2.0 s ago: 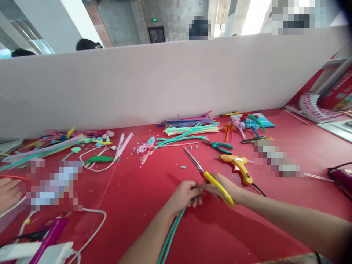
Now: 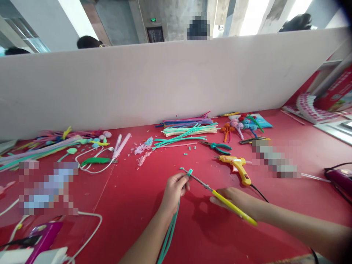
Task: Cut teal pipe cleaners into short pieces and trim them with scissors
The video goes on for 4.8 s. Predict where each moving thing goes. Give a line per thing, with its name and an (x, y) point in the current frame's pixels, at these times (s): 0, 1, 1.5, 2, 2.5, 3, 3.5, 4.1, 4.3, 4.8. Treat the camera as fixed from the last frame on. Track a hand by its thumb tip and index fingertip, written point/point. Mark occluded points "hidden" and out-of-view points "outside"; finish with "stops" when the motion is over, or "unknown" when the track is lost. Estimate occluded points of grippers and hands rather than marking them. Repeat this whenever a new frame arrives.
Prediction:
yellow-handled scissors: (218, 196) (213, 189) (214, 177) (209, 183) (211, 181) (220, 192) (219, 197) (218, 195) (217, 193) (213, 189)
bunch of teal pipe cleaners: (173, 219) (174, 219) (176, 221) (176, 223) (180, 221) (174, 217) (173, 217) (175, 218) (175, 218) (177, 221)
left hand: (188, 176)/(191, 181) (189, 177)/(188, 184) (197, 183)/(199, 190) (202, 192)/(203, 199) (204, 193)/(203, 200) (187, 175)/(189, 181) (188, 176)/(191, 180) (189, 178)/(191, 183) (189, 177)/(190, 183) (197, 183)/(199, 190)
right hand: (214, 202)/(222, 209) (211, 199)/(222, 205) (208, 186)/(220, 196) (208, 193)/(209, 195) (211, 192)/(213, 193) (216, 196)/(222, 201) (214, 201)/(222, 210) (214, 202)/(225, 210) unknown

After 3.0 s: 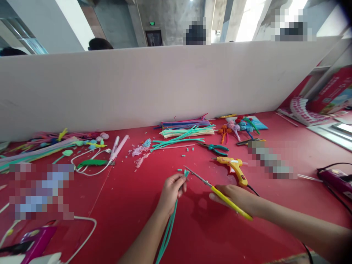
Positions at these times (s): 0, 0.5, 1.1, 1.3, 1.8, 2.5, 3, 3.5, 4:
yellow-handled scissors: (218, 193) (216, 198) (215, 196) (214, 194) (211, 189) (206, 183) (214, 182) (217, 196) (217, 196)
bunch of teal pipe cleaners: (172, 219) (171, 219) (172, 219) (173, 220) (175, 222) (178, 223) (174, 219) stops
left hand: (185, 177)/(187, 182) (186, 177)/(188, 181) (187, 179)/(188, 184) (187, 179)/(188, 184) (195, 184)/(196, 191) (202, 195)/(202, 201) (187, 178)/(190, 183) stops
right hand: (214, 197)/(220, 202) (212, 201)/(220, 210) (211, 202)/(223, 211) unknown

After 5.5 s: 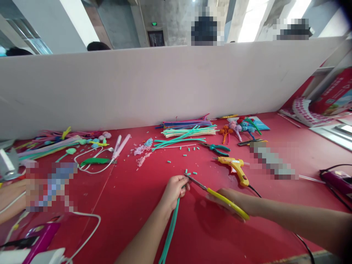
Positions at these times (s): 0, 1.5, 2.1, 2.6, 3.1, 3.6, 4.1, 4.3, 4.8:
yellow-handled scissors: (215, 194) (207, 190) (211, 180) (214, 188) (217, 196) (216, 195) (212, 192) (212, 190) (205, 183)
bunch of teal pipe cleaners: (174, 219) (177, 221) (182, 216) (175, 210) (175, 211) (175, 212) (175, 216) (174, 216) (176, 219)
left hand: (190, 177)/(189, 185) (205, 198)/(205, 207) (204, 195)/(203, 202) (185, 175)/(188, 180) (186, 177)/(188, 181) (187, 178)/(189, 182) (187, 179)/(185, 185) (189, 180)/(190, 185) (201, 193)/(202, 200)
right hand: (212, 201)/(227, 209) (208, 201)/(209, 204) (212, 192)/(217, 193) unknown

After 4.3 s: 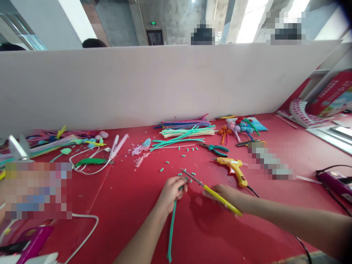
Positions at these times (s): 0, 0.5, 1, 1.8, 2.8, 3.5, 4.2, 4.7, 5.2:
yellow-handled scissors: (211, 191) (204, 184) (209, 179) (216, 199) (212, 196) (208, 190) (204, 184) (206, 180) (218, 197)
bunch of teal pipe cleaners: (173, 218) (175, 221) (183, 211) (173, 209) (173, 209) (175, 211) (179, 215) (182, 214) (177, 206)
left hand: (188, 181)/(189, 186) (199, 194)/(201, 201) (199, 193)/(199, 198) (185, 178)/(189, 183) (185, 179)/(187, 184) (189, 181)/(190, 186) (202, 195)/(202, 202) (199, 191)/(200, 197) (185, 176)/(187, 183)
right hand: (206, 193)/(217, 202) (205, 194)/(207, 196) (205, 188)/(212, 193) (212, 203)/(221, 210) (210, 202)/(219, 209) unknown

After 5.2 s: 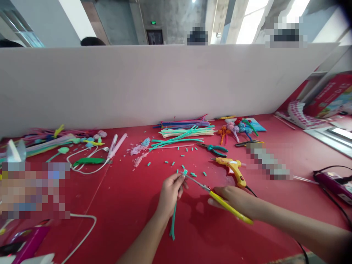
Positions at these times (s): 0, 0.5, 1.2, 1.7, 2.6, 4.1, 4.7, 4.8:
yellow-handled scissors: (217, 197) (216, 197) (215, 195) (212, 189) (208, 179) (216, 198) (215, 196) (214, 195)
bunch of teal pipe cleaners: (175, 206) (175, 207) (175, 207) (174, 208) (179, 216) (175, 203) stops
left hand: (184, 176)/(186, 183) (185, 177)/(188, 183) (186, 178)/(188, 184) (186, 179)/(188, 184) (199, 194)/(203, 203) (184, 178)/(186, 183) stops

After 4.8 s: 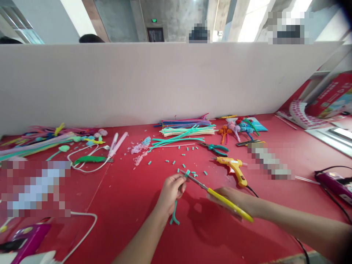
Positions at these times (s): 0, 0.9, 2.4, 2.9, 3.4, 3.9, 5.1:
yellow-handled scissors: (215, 194) (205, 176) (216, 196) (215, 196) (212, 193) (210, 181) (218, 198)
bunch of teal pipe cleaners: (176, 202) (184, 207) (176, 199) (177, 199) (177, 202) (185, 209) (179, 196)
left hand: (186, 178)/(185, 184) (198, 190)/(201, 196) (185, 177)/(188, 183) (186, 178)/(187, 184) (188, 180)/(187, 188) (203, 193)/(204, 201) (186, 177)/(190, 182)
right hand: (212, 203)/(223, 208) (200, 186)/(213, 198) (213, 200)/(221, 209) (212, 201)/(222, 210) (219, 213)/(230, 215) (205, 190)/(214, 199) (214, 203)/(222, 210)

